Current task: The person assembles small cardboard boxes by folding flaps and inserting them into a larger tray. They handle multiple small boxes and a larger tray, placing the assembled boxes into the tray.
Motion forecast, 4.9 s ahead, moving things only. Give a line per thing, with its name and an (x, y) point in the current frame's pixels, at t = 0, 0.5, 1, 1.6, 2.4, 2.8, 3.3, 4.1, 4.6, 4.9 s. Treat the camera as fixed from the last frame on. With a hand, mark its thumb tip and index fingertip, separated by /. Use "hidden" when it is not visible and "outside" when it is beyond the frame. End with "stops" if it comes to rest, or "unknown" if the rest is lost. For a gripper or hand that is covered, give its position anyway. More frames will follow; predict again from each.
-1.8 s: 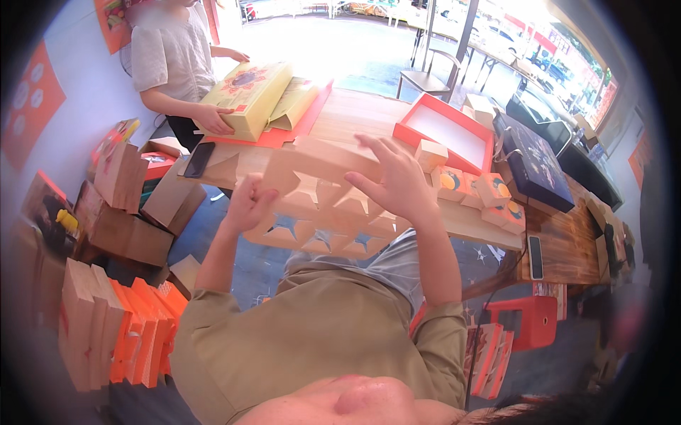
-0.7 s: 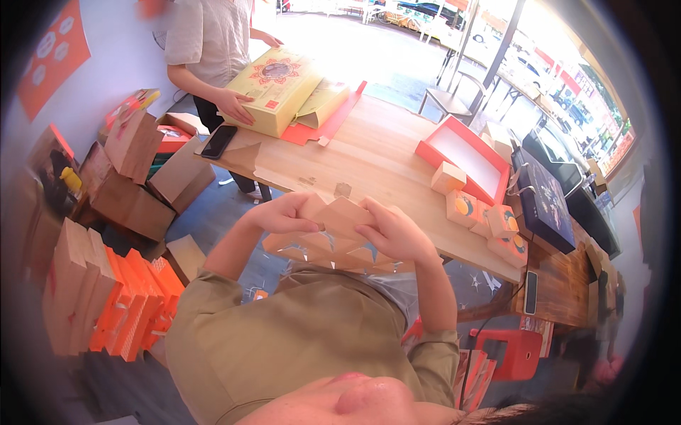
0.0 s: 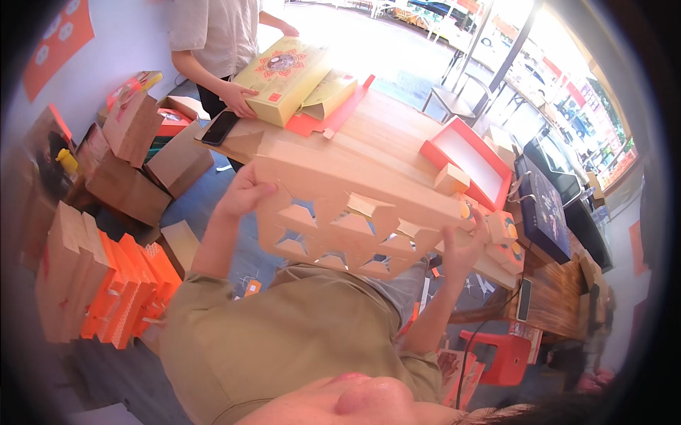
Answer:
beige cardboard insert with six cutouts: (351, 212) (359, 212) (368, 190) (350, 177) (353, 181) (357, 177) (379, 182) stops
small peach box with moon print: (451, 181) (451, 181) (451, 181) (451, 181) (451, 181) (451, 181) (453, 177) (430, 122) (444, 105) (433, 109)
left hand: (273, 187)/(279, 166) (287, 178)/(283, 156) (288, 159)/(293, 147) (292, 182)/(280, 168) (314, 188)/(312, 161) (307, 209)/(325, 184) (325, 216)/(337, 195) (354, 205)/(367, 166) (418, 135)/(427, 110) (411, 135)/(419, 116)
right hand: (441, 228)/(465, 209) (432, 242)/(435, 230) (449, 200)/(460, 188) (369, 187)/(385, 170) (368, 191)/(384, 174) (374, 186)/(387, 168) (437, 176)/(463, 165) (415, 135)/(429, 122) (428, 125)/(447, 115) (424, 134)/(442, 120)

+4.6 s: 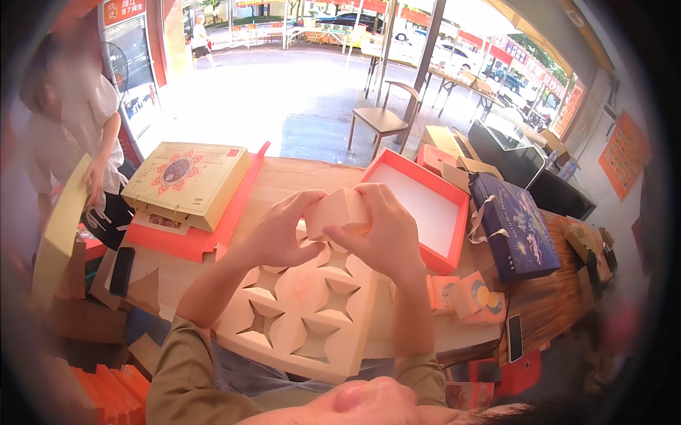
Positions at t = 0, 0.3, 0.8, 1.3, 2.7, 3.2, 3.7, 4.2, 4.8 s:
small peach box with moon print: (337, 215) (319, 210) (302, 217) (313, 231) (310, 230) (289, 235) (290, 228) (301, 231) (299, 228)
left hand: (324, 241)/(327, 199) (317, 237)/(322, 206) (316, 241)/(320, 197) (322, 251)/(325, 204) (323, 245)/(320, 205) (322, 250)/(310, 202) (320, 247)/(314, 203) (320, 247)/(320, 202) (318, 242)/(318, 194)
right hand: (331, 230)/(359, 197) (332, 236)/(354, 205) (333, 239)/(352, 203) (343, 247)/(363, 211) (342, 252)/(357, 203) (332, 258)/(343, 209) (336, 241)/(361, 200) (338, 248)/(363, 214) (337, 240)/(372, 214)

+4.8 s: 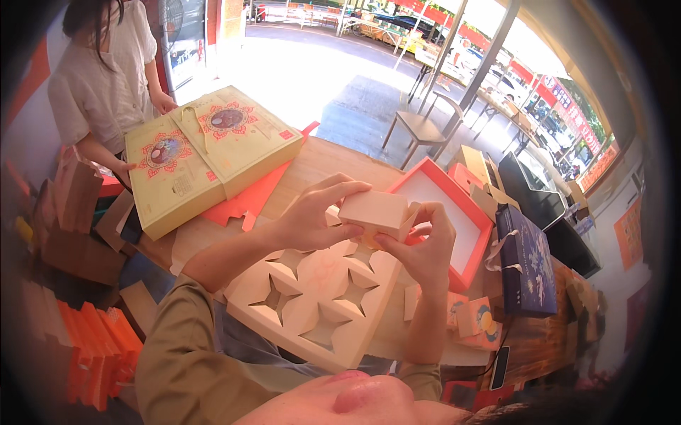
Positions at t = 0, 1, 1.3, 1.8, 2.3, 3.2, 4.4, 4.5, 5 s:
beige cardboard insert with six cutouts: (316, 282) (316, 282) (316, 282) (316, 282) (316, 282) (316, 289) (199, 145) (217, 139) (222, 144)
small peach box with moon print: (373, 214) (375, 214) (390, 205) (382, 217) (432, 205) (395, 236) (419, 260) (414, 274) (427, 265)
left hand: (359, 231)/(370, 185) (359, 222)/(363, 184) (358, 222)/(364, 194) (355, 229)/(365, 191) (321, 253)/(329, 219) (230, 302)/(236, 292) (167, 158)/(151, 146) (177, 160)/(164, 145) (321, 233)/(329, 195)
right hand: (376, 233)/(413, 216) (387, 230)/(410, 219) (394, 230)/(420, 233) (393, 240)/(418, 238) (438, 226)/(458, 231) (400, 257)/(417, 265) (405, 292)/(415, 284) (404, 324)/(412, 306) (411, 311)/(424, 310)

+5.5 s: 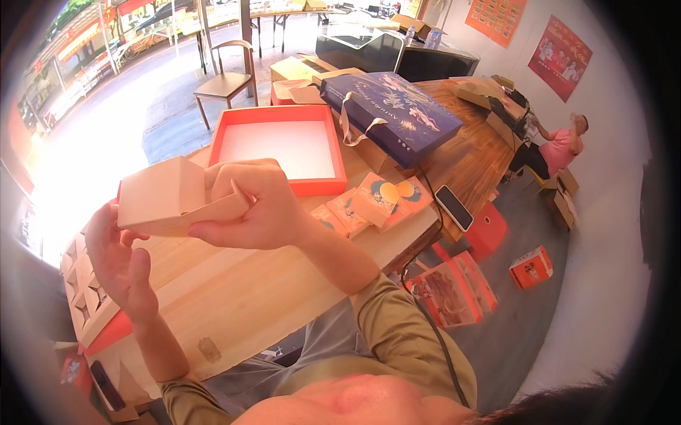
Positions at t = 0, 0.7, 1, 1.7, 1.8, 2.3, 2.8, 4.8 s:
small peach box with moon print: (165, 198) (190, 199) (199, 208) (187, 196) (188, 195) (180, 208) (193, 206) (206, 227)
left hand: (132, 248)/(108, 205) (160, 232)/(142, 193) (168, 238)/(148, 195) (149, 216)/(134, 198) (146, 213)/(135, 196) (131, 210)/(136, 206) (198, 243)/(180, 204) (202, 222)/(194, 199)
right hand: (197, 230)/(230, 210) (223, 185)/(237, 176) (226, 185)/(222, 168) (217, 166)/(214, 146) (217, 166)/(214, 143) (224, 231)/(195, 158) (218, 220)/(199, 173) (220, 210)/(217, 177)

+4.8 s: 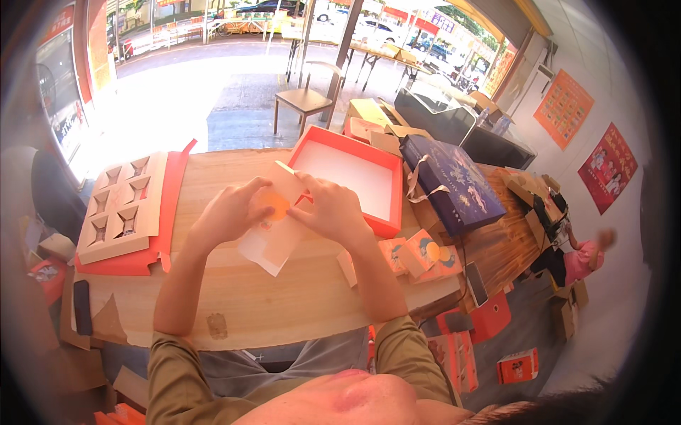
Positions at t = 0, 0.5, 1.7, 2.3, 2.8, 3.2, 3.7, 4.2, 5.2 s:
small peach box with moon print: (275, 218) (256, 236) (235, 260) stops
small peach box with moon print: (348, 267) (354, 265) (238, 214) (240, 215) (236, 214) (235, 213) (245, 214) stops
left hand: (271, 212)/(269, 189) (257, 228)/(268, 211) (235, 221)/(227, 202) (247, 232)/(237, 209) (231, 217)/(225, 192) (226, 215)/(225, 194) (233, 223)/(226, 193) (232, 225)/(220, 195) (230, 214)/(233, 202)
right hand: (292, 209)/(299, 180) (356, 255)/(371, 233) (248, 219)/(254, 198) (266, 206)/(259, 200) (246, 233)/(257, 210) (248, 235)/(253, 211) (245, 224)/(260, 193) (258, 212)/(268, 188) (262, 211)/(266, 192)

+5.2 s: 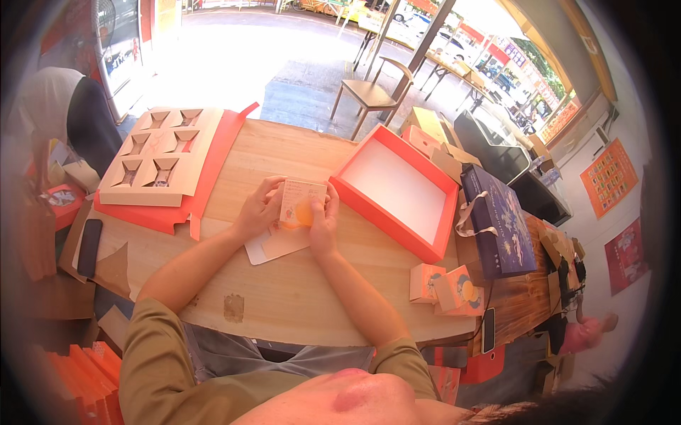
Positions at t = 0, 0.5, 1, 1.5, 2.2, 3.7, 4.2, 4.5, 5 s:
small peach box with moon print: (302, 204) (289, 210) (299, 192) (298, 193) (309, 190) (276, 197) (271, 197) (270, 195) (275, 200)
left hand: (280, 193)/(286, 182) (250, 175)/(262, 175) (263, 196)/(277, 187) (279, 208)/(286, 185) (263, 185)/(269, 198) (275, 197)/(277, 177) (271, 203)/(277, 185) stops
right hand: (315, 200)/(323, 182) (307, 214)/(308, 196) (289, 213)/(299, 192) (284, 214)/(288, 205) (298, 206)/(311, 186) (305, 200)/(319, 185) (306, 203)/(312, 195) stops

